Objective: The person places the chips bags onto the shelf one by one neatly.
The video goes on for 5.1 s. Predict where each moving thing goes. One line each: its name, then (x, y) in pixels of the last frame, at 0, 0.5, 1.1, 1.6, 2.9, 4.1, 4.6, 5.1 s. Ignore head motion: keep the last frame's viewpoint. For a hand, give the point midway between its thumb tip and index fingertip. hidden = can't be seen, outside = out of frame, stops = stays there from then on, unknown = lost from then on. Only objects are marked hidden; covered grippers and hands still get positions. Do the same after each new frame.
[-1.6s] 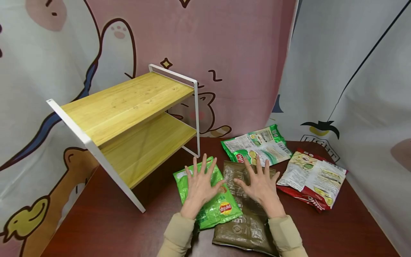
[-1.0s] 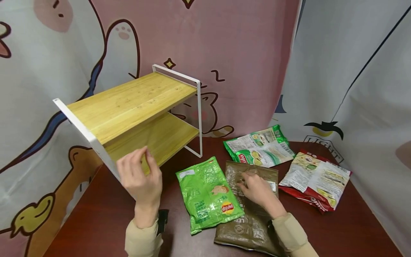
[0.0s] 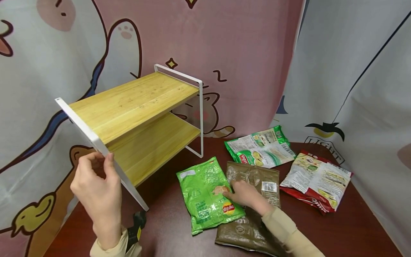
green Lay's cucumber chips bag: (210, 195) (210, 193) (219, 189) (229, 189) (229, 182) (232, 177) (236, 196) (234, 206)
right hand: (231, 192) (234, 192) (241, 184) (248, 177) (257, 176) (254, 168) (274, 183) (266, 199)

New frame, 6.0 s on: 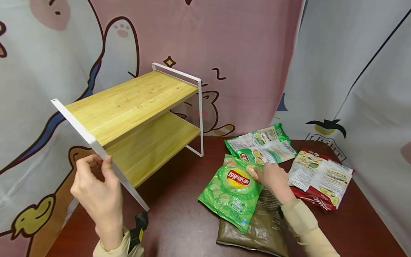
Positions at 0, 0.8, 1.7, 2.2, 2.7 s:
green Lay's cucumber chips bag: (232, 191) (235, 185) (236, 157) (225, 130) (192, 116)
right hand: (265, 173) (257, 169) (260, 137) (261, 103) (225, 77)

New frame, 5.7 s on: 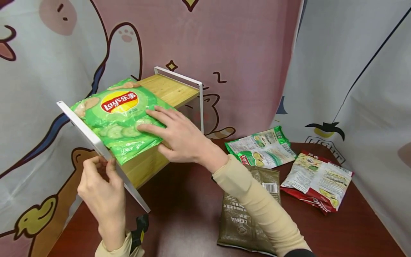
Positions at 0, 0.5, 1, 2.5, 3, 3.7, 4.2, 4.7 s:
green Lay's cucumber chips bag: (123, 117) (123, 114) (118, 111) (117, 107) stops
right hand: (154, 134) (154, 134) (145, 134) (169, 129) (202, 148) (225, 200) (232, 209) (231, 204)

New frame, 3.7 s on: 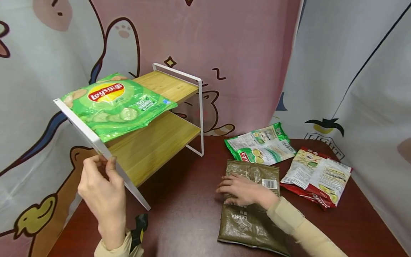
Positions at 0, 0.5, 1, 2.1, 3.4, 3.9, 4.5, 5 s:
brown and pale blue cassava chips bag: (251, 206) (252, 205) (252, 203) (248, 175) (250, 172) (248, 192) (246, 201) (247, 201)
right hand: (225, 197) (232, 206) (231, 201) (248, 155) (253, 168) (251, 206) (249, 214) (237, 181)

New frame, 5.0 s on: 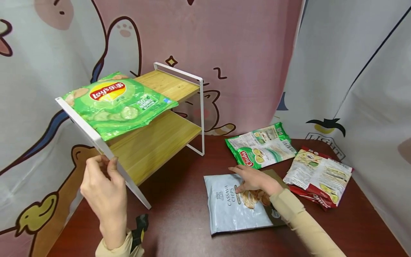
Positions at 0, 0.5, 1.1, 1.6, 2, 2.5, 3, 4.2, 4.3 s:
brown and pale blue cassava chips bag: (247, 201) (246, 200) (235, 189) (235, 197) (235, 192) (238, 167) (242, 147) (196, 106) (190, 104)
right hand: (237, 180) (236, 184) (241, 166) (246, 175) (247, 168) (258, 152) (264, 133) (220, 81) (216, 79)

